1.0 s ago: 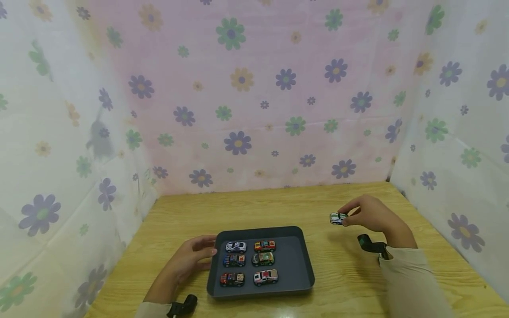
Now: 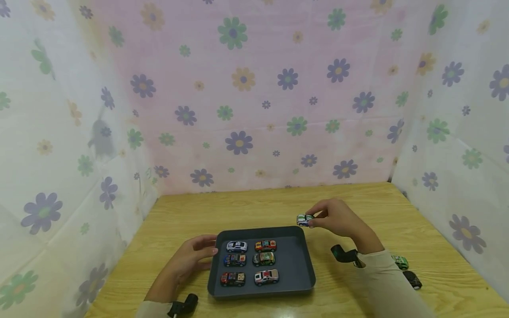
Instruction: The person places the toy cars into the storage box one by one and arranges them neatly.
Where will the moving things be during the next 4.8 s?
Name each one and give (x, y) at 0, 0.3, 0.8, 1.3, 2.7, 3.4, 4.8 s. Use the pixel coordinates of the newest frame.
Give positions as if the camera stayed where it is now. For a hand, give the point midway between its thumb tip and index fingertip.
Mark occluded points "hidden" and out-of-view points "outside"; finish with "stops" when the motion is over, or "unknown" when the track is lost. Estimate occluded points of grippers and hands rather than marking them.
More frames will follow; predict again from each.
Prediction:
white, green and blue toy car: (305, 220) (299, 224) (290, 230) (289, 237) (292, 245) stops
right hand: (302, 220) (295, 223) (286, 229) (285, 235) (287, 242) (287, 242) (346, 241)

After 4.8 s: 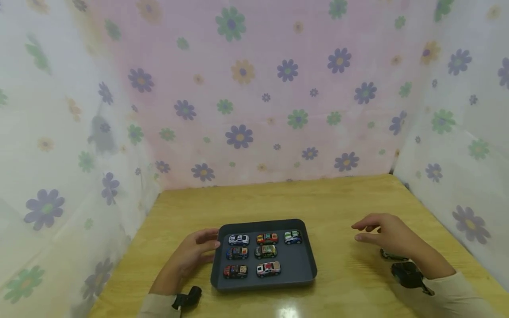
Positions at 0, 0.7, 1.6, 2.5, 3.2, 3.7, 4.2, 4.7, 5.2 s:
green toy car: (392, 255) (392, 255) (393, 253) (376, 239) (349, 231) (329, 228) (313, 228) (300, 235) (295, 240)
right hand: (348, 232) (386, 244) (388, 251) (371, 240) (344, 232) (324, 229) (308, 228) (296, 236) (289, 240)

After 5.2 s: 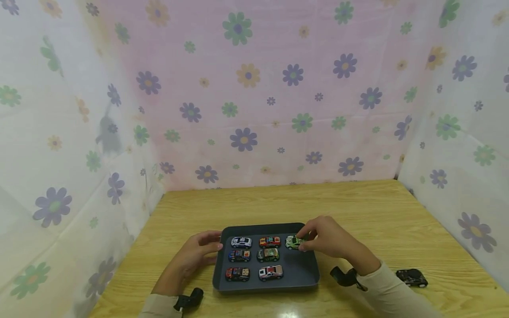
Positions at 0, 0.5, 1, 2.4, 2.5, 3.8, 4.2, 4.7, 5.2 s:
green toy car: (298, 244) (296, 251) (297, 254) stops
right hand: (292, 244) (290, 250) (292, 253) (299, 246) (305, 244) (373, 257) (389, 263) (401, 271) (401, 274)

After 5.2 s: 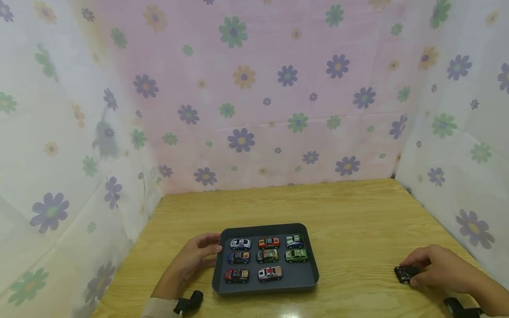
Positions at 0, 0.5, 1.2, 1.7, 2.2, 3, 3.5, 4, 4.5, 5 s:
black toy car: (409, 274) (404, 271) (380, 269) (360, 267) (345, 259) (320, 238) (310, 241) (300, 248) (297, 258) hidden
right hand: (399, 273) (395, 271) (371, 270) (351, 269) (335, 262) (312, 239) (304, 240) (294, 247) (292, 257) unknown

